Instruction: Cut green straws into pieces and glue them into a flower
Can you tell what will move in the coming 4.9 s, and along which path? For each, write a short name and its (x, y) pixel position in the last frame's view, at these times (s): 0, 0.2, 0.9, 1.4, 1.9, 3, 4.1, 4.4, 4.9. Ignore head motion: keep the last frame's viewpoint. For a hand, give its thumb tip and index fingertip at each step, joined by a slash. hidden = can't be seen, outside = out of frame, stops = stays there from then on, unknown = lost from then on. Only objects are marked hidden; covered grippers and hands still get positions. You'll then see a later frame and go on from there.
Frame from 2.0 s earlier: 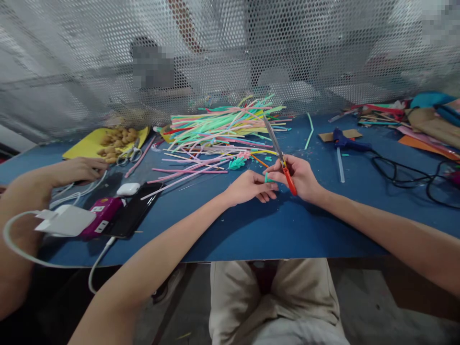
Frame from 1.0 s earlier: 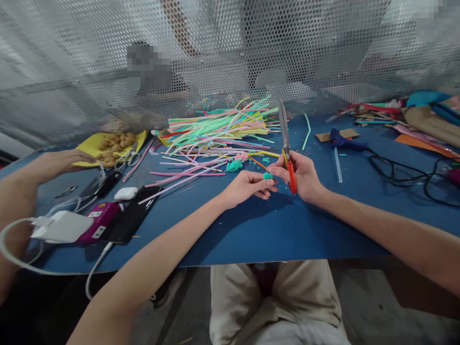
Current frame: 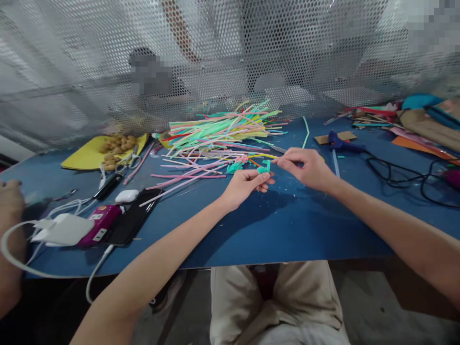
small bunch of green straw pieces: (264, 169) (266, 173) (268, 176) (271, 178) (275, 178) (274, 179) (276, 171) (275, 174) (274, 174)
left hand: (271, 175)/(273, 178) (275, 180)/(274, 187) (276, 186)/(272, 194) (278, 187)/(271, 198) (274, 184)/(280, 193) (270, 174)/(277, 193) (277, 192)/(263, 191) (273, 193)/(271, 170) (273, 194)/(273, 175)
right hand: (279, 162)/(276, 166) (269, 176)/(273, 185) (267, 181)/(273, 188) (268, 187)/(268, 189) (269, 185)/(273, 189) (270, 184)/(272, 190) (269, 180)/(270, 185) (267, 182)/(277, 191) (267, 187)/(271, 193)

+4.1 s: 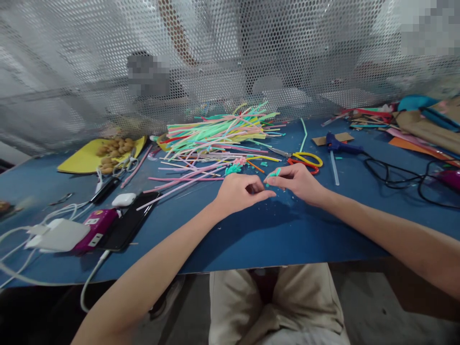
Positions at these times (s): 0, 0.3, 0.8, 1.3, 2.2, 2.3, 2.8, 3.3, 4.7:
small bunch of green straw pieces: (275, 173) (273, 176) (273, 177) (272, 180) (274, 179) (274, 177) (277, 170) (277, 171) (267, 183)
left hand: (276, 194)/(262, 193) (272, 195)/(269, 172) (271, 196)/(272, 177) (270, 196)/(270, 183) (271, 195)/(272, 183) (273, 196)/(275, 176) (276, 185)/(277, 181) (274, 185)/(278, 184) (272, 191)/(266, 195)
right hand: (267, 182)/(269, 187) (266, 185)/(276, 193) (265, 189)/(269, 195) (264, 192)/(267, 199) (266, 193)/(274, 200) (265, 189)/(274, 197) (268, 177)/(270, 187) (270, 179)/(268, 187) (269, 183)/(266, 183)

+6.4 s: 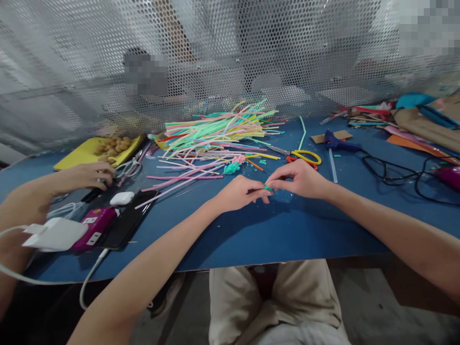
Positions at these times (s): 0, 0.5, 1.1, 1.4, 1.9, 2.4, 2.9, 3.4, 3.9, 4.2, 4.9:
scissors with red and yellow handles: (293, 154) (293, 154) (293, 154) (293, 154) (291, 155) (289, 144) (287, 172) (283, 174) (283, 176) (281, 176) (277, 171)
small bunch of green straw pieces: (268, 188) (266, 188) (265, 188) (263, 173) (256, 167) (247, 159) (250, 162) (254, 169) stops
left hand: (271, 194)/(269, 201) (271, 194)/(269, 200) (274, 194)/(270, 204) (268, 181)/(268, 191) (261, 174)/(265, 181) (254, 165)/(258, 173) (257, 170)/(257, 180) (260, 174)/(260, 186) stops
right hand: (269, 187)/(268, 188) (270, 188)/(267, 190) (267, 189)/(263, 187) (285, 161)/(285, 157) (298, 163)/(299, 155) (289, 161)/(300, 161) (279, 188)/(287, 179) (276, 192)/(286, 181) (274, 192)/(284, 182) (273, 191)/(282, 182) (270, 186)/(285, 182)

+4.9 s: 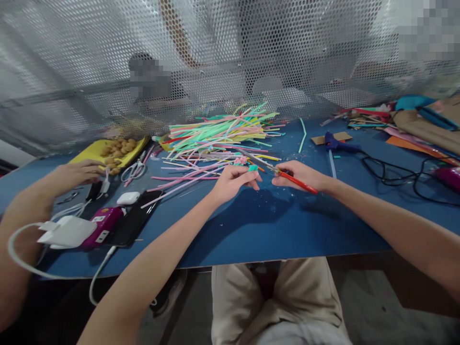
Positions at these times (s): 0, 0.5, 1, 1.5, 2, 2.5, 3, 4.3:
scissors with red and yellow handles: (277, 172) (301, 148) (301, 150) stops
small bunch of green straw pieces: (253, 168) (265, 187) (267, 198) (267, 198) (266, 198) (271, 192) stops
green straw flower: (234, 168) (234, 168) (234, 168) (234, 168) (234, 168) (235, 171) (235, 162) (223, 133)
left hand: (260, 174)/(261, 183) (267, 192)/(254, 200) (261, 197)/(270, 180) (250, 190)/(250, 188) (213, 155)/(216, 153) (231, 170)/(225, 170) (226, 162)/(225, 162) (224, 144)/(224, 143)
right hand: (271, 186)/(286, 182) (297, 155)/(307, 155) unknown

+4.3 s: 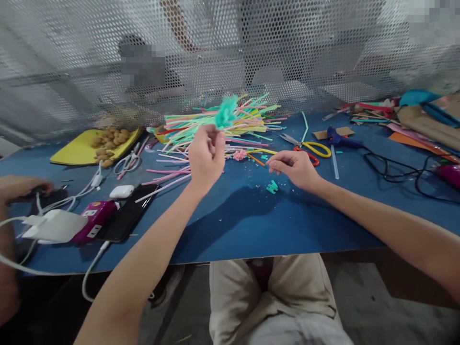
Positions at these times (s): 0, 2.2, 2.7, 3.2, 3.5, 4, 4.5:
green straw flower: (226, 113) (257, 154) (256, 154) (261, 158) (272, 181) (276, 182) (276, 184)
blue hot glue gun: (340, 140) (340, 140) (341, 134) (344, 101) (317, 134) (299, 152) (305, 147)
left hand: (223, 136)/(223, 135) (246, 160)/(248, 157) (251, 163)/(248, 155) (251, 166)/(251, 160) (261, 183)/(260, 180) (265, 183)/(263, 184) (268, 187)/(264, 185)
right hand: (270, 164)/(268, 166) (350, 144)/(353, 131) (349, 142)/(348, 129) (326, 115)/(333, 117) (303, 143)/(312, 147) (292, 158)/(299, 160) (294, 156)/(301, 158)

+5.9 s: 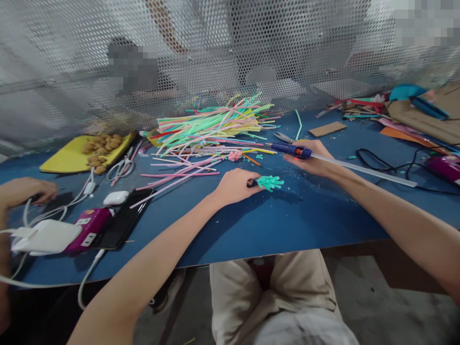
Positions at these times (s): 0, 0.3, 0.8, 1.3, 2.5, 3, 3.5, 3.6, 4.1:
green straw flower: (270, 182) (269, 181) (270, 182) (256, 189) (259, 190) (259, 190) (257, 186) (255, 183) (260, 192)
blue hot glue gun: (292, 150) (291, 151) (290, 151) (305, 149) (309, 161) (302, 151) (297, 143) (296, 142) (299, 149)
left hand: (265, 187)/(255, 189) (263, 185)/(259, 182) (261, 184)/(258, 184) (248, 167)/(249, 166) (249, 168)/(251, 170) (249, 169)/(249, 170) (252, 166)/(250, 165) (251, 164)/(249, 162) (257, 169)/(256, 166)
right hand: (286, 158)/(296, 160) (285, 159)/(294, 161) (285, 159)/(293, 161) (296, 158)/(293, 162) (300, 170)/(306, 172) unknown

